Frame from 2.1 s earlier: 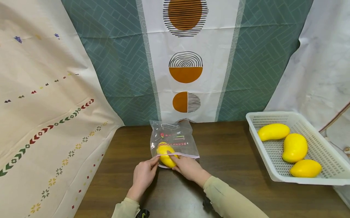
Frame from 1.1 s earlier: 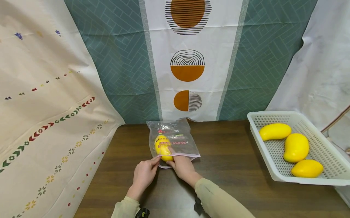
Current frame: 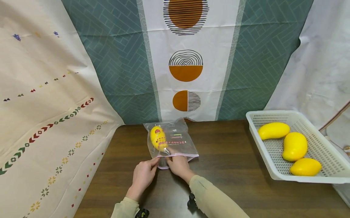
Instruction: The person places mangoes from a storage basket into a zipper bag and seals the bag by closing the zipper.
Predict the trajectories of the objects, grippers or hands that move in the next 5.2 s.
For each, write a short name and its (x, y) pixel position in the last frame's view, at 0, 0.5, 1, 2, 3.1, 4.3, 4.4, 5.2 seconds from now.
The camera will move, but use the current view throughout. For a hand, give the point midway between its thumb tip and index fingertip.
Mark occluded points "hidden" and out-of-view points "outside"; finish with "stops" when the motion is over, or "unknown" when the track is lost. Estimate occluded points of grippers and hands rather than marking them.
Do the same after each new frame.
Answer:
right hand: (164, 153) (166, 157) (172, 162) (188, 155) (247, 140) (287, 144) stops

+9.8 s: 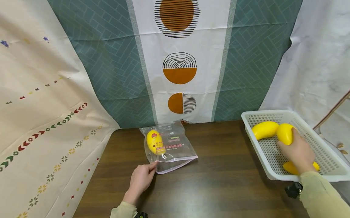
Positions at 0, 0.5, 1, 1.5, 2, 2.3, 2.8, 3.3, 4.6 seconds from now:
large yellow mango: (287, 136) (286, 135) (284, 136) (281, 136) (280, 136) (278, 135) (276, 133) (265, 130) (217, 150)
right hand: (288, 135) (288, 133) (287, 134) (284, 135) (283, 134) (281, 133) (279, 131) (268, 130) (218, 152)

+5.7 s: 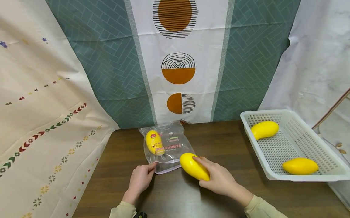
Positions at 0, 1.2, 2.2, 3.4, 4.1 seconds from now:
large yellow mango: (195, 167) (184, 175) (179, 170) (175, 156) (169, 148)
right hand: (196, 168) (184, 177) (177, 175) (175, 163) (171, 158)

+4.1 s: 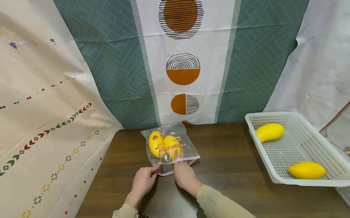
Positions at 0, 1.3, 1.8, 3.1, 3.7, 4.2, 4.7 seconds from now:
large yellow mango: (173, 149) (170, 143) stops
right hand: (175, 159) (169, 158) (167, 155) (169, 157) (172, 159) (173, 161) (179, 172)

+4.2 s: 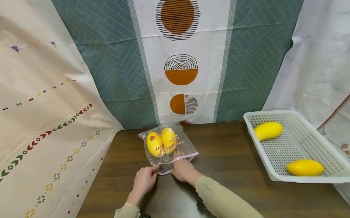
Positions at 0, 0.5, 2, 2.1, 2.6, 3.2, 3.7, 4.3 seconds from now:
right hand: (172, 160) (178, 171) (219, 157) (222, 156) (237, 151) (251, 152) (262, 153) (277, 153)

